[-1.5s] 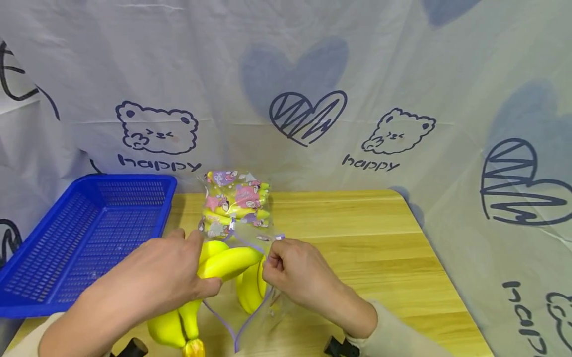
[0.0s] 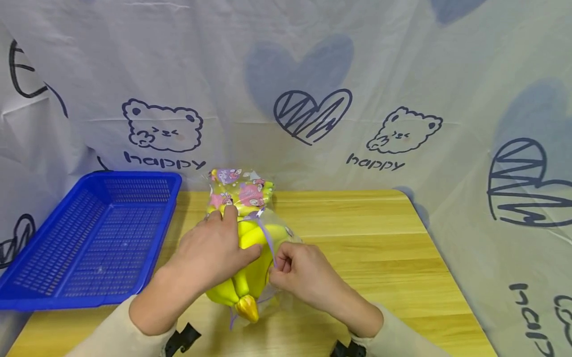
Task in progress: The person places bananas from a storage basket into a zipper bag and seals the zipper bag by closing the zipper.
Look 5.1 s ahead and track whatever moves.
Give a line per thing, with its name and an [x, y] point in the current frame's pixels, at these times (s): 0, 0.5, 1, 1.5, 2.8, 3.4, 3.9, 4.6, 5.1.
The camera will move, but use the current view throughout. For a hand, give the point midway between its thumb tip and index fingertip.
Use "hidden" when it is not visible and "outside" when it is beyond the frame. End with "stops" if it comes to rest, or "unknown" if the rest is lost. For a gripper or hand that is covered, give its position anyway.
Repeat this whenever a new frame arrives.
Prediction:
yellow banana bunch: [246, 260] [247, 251] [266, 257] [269, 265] [277, 251] [279, 251] [285, 262] [266, 260] [271, 247]
clear cartoon-print zipper bag with purple zipper: [264, 266] [267, 259] [275, 259] [279, 265] [287, 262] [283, 256] [287, 262] [270, 261] [274, 249]
left hand: [244, 229] [251, 231] [263, 228] [255, 240] [265, 233] [263, 239] [272, 217] [257, 243] [246, 222]
right hand: [276, 269] [272, 277] [285, 255] [290, 249] [309, 271] [297, 249] [312, 233] [290, 237] [314, 215]

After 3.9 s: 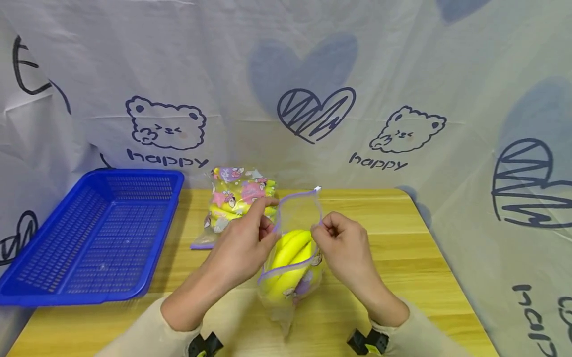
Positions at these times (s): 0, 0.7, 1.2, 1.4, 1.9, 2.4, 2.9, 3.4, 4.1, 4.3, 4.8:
yellow banana bunch: [288, 260] [269, 258] [274, 245] [274, 242] [264, 236] [271, 244] [273, 246] [271, 246] [268, 251] stops
clear cartoon-print zipper bag with purple zipper: [290, 260] [273, 260] [277, 247] [277, 244] [267, 238] [276, 251] [273, 250] [274, 252] [270, 255] stops
left hand: [275, 215] [260, 241] [250, 220] [252, 216] [227, 206] [229, 222] [219, 228] [217, 227] [209, 228] [207, 225] [203, 223]
right hand: [316, 231] [293, 235] [317, 213] [322, 197] [319, 203] [329, 217] [324, 218] [337, 225] [334, 225] stops

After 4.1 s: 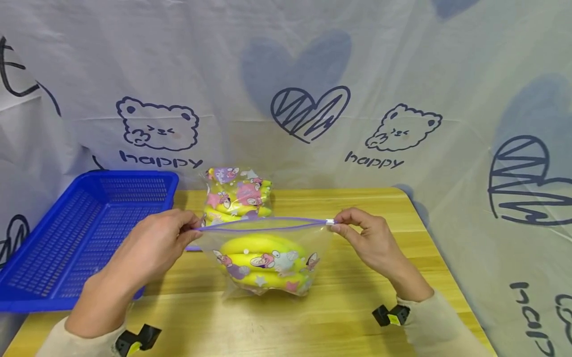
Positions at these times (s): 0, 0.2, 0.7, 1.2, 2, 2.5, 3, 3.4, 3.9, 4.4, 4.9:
yellow banana bunch: [263, 253] [261, 253] [260, 251] [265, 255] [271, 262] [275, 262] [274, 262] [276, 260] [280, 257] [283, 254] [284, 250]
clear cartoon-print zipper bag with purple zipper: [265, 257] [263, 258] [261, 258] [263, 260] [263, 262] [266, 262] [265, 264] [268, 264] [276, 261] [283, 258] [287, 255]
left hand: [203, 230] [201, 227] [197, 225] [255, 226] [300, 229] [291, 229] [291, 231] [288, 230] [273, 231] [258, 229] [247, 228]
right hand: [329, 225] [329, 226] [327, 228] [317, 228] [311, 227] [305, 229] [304, 229] [309, 226] [318, 224] [327, 219] [337, 217]

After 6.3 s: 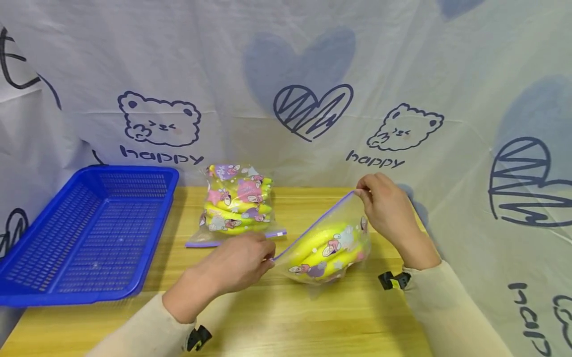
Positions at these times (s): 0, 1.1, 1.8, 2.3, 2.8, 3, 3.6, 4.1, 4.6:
yellow banana bunch: [322, 248] [324, 255] [319, 257] [295, 262] [291, 259] [294, 259] [316, 262] [312, 255] [311, 235]
clear cartoon-print zipper bag with purple zipper: [327, 245] [328, 254] [323, 255] [301, 260] [294, 259] [297, 259] [316, 258] [318, 251] [313, 227]
left hand: [270, 258] [280, 289] [284, 299] [268, 255] [286, 243] [289, 245] [299, 265] [292, 252] [295, 244]
right hand: [352, 190] [336, 192] [326, 209] [301, 225] [308, 234] [315, 244] [336, 221] [317, 259] [321, 234]

